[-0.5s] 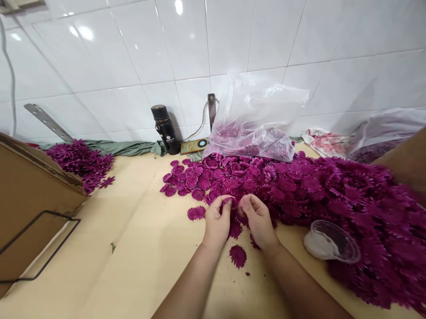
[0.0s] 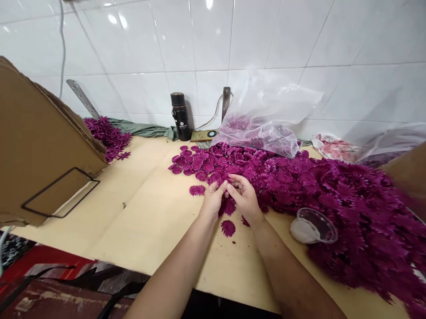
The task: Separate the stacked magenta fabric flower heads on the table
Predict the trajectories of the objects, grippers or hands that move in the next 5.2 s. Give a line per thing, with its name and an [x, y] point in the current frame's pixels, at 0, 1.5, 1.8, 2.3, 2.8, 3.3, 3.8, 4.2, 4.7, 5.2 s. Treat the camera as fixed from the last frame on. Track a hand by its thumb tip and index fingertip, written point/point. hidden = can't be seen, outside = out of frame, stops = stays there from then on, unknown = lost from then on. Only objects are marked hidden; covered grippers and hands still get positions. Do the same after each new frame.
stack of magenta fabric flower heads: [227, 184] [229, 182] [234, 191] [225, 187] [233, 187] [237, 199] [238, 177] [234, 185] [236, 190] [198, 183]
left hand: [231, 181]/[226, 187] [233, 181]/[224, 190] [238, 189]/[234, 193] [228, 183]/[223, 193] [237, 188]/[231, 193] [237, 196]/[231, 203] [226, 189]/[233, 181] [232, 187]/[236, 185] [239, 194]/[241, 189] [199, 175]/[200, 178]
right hand: [226, 184]/[229, 177] [231, 162]/[234, 167] [254, 145]/[258, 152] [223, 189]/[224, 186] [228, 188]/[233, 187] [272, 151]/[273, 159] [244, 175]/[251, 184] [230, 183]/[232, 189] [235, 183]/[244, 198] [218, 207]/[220, 216]

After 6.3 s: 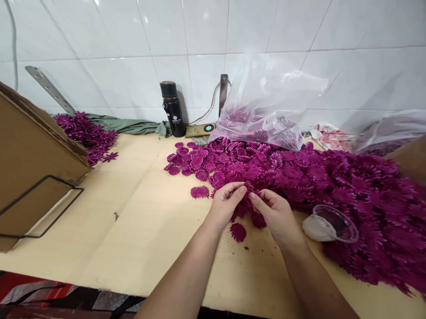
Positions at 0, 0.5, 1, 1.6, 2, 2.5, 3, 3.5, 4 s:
stack of magenta fabric flower heads: [248, 191] [241, 195] [217, 180] [242, 198] [242, 203] [242, 205] [245, 201] [234, 190] [229, 205]
left hand: [249, 189]/[248, 184] [245, 187]/[242, 190] [224, 172]/[220, 178] [256, 197]/[245, 202] [251, 191]/[242, 207] [252, 206]/[238, 216] [253, 206]/[240, 217] [239, 199]/[232, 214] [243, 207]/[237, 208]
right hand: [248, 193]/[255, 205] [245, 199]/[245, 208] [250, 213]/[236, 211] [247, 203]/[247, 192] [243, 206]/[241, 200] [246, 204]/[242, 204] [257, 190]/[254, 192] [259, 165]/[257, 166] [235, 198]/[231, 191]

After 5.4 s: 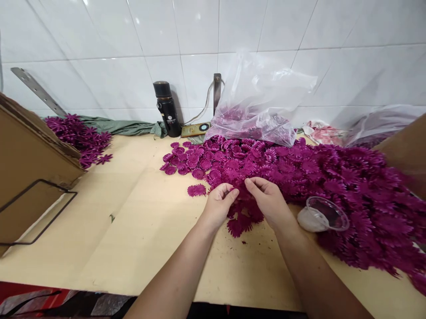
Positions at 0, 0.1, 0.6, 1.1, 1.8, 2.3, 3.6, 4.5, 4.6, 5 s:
stack of magenta fabric flower heads: [240, 188] [243, 188] [252, 206] [244, 182] [248, 185] [238, 182] [230, 179] [239, 186] [239, 185] [236, 182]
left hand: [244, 189]/[235, 196] [246, 191]/[236, 198] [248, 203]/[246, 205] [236, 193]/[241, 182] [248, 179]/[247, 182] [242, 182]/[239, 176] [229, 172]/[232, 171] [249, 188]/[246, 183] [246, 186]/[244, 186] [243, 184]/[236, 192]
right hand: [243, 181]/[244, 188] [249, 176]/[250, 186] [278, 146]/[279, 159] [249, 176]/[256, 185] [239, 189]/[247, 194] [242, 182]/[238, 184] [250, 180]/[250, 169] [246, 187]/[245, 187] [245, 186]/[244, 186] [240, 187]/[239, 180]

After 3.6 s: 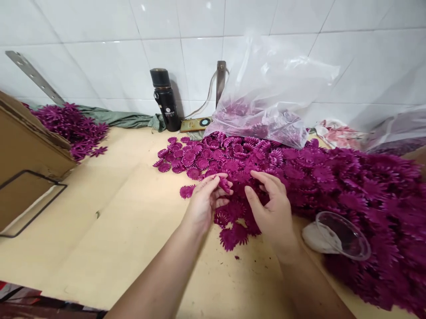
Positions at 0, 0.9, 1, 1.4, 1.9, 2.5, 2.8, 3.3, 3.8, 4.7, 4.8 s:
stack of magenta fabric flower heads: [224, 184] [235, 193] [235, 191] [231, 188] [233, 191] [241, 191] [237, 190] [230, 189] [218, 195] [206, 178] [208, 178]
handful of magenta fabric flower heads: hidden hidden hidden hidden hidden hidden hidden [231, 222] [231, 222] [225, 208] [224, 205]
left hand: [223, 176]/[228, 175] [246, 196]/[244, 190] [242, 194]/[241, 193] [239, 191]/[230, 199] [241, 195]/[237, 199] [245, 193]/[242, 200] [237, 190]/[236, 193] [237, 191]/[228, 189] [221, 181]/[217, 185] [207, 167]/[203, 173] [209, 168]/[205, 174]
right hand: [247, 186]/[248, 174] [243, 194]/[241, 194] [241, 194]/[241, 193] [234, 194]/[235, 185] [236, 192]/[237, 188] [246, 186]/[242, 190] [247, 187]/[239, 187] [232, 195]/[237, 197] [230, 208]/[222, 217] [215, 216]/[226, 183] [214, 209]/[221, 187]

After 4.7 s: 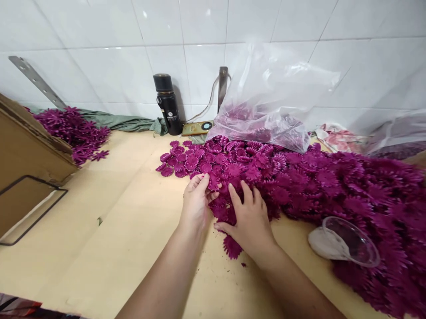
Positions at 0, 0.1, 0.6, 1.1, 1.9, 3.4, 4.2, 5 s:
stack of magenta fabric flower heads: [212, 183] [214, 183] [206, 180] [205, 178] [210, 180] [211, 181] [227, 184] [222, 198]
handful of magenta fabric flower heads: [230, 213] [228, 210] [221, 203] [303, 153] hidden hidden hidden hidden
left hand: [213, 172]/[208, 178] [215, 173]/[211, 179] [208, 172]/[203, 177] [207, 170]/[202, 176] [213, 171]/[207, 178] [214, 174]/[209, 179] [240, 189]/[227, 197] [229, 182]/[221, 192]
right hand: [219, 220]/[230, 187] [219, 214]/[226, 191] [220, 192]/[214, 189] [313, 149]/[304, 144] [357, 160]/[389, 146] [274, 192]/[268, 187] [342, 159]/[348, 154] [235, 216]/[226, 227]

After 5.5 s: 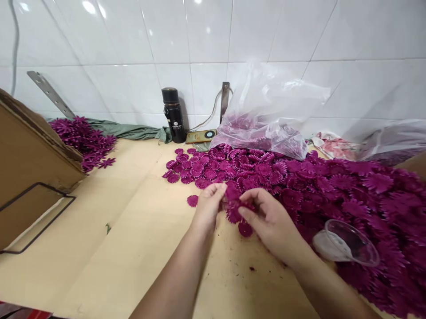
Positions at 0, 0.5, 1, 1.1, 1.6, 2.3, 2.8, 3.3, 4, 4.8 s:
stack of magenta fabric flower heads: [232, 195] [246, 193] [248, 198] [249, 198] [248, 198] [198, 183] hidden hidden hidden hidden
clump of magenta fabric flower heads: hidden hidden hidden hidden hidden hidden [265, 224] [262, 215] [250, 198] [241, 193]
left hand: [228, 180]/[223, 189] [243, 195]/[241, 190] [251, 203]/[250, 200] [246, 201]/[246, 200] [252, 199]/[251, 198] [199, 174]/[194, 180] [199, 196]/[198, 199] [228, 210]/[229, 214] [247, 202]/[249, 199] [240, 194]/[236, 200]
right hand: [240, 210]/[240, 208] [248, 196]/[248, 204] [249, 190]/[263, 207] [251, 187]/[265, 207] [245, 189]/[261, 206] [247, 241]/[259, 261] [271, 236]/[268, 216] [261, 211]/[258, 207] [252, 206]/[247, 187] [241, 197]/[240, 191]

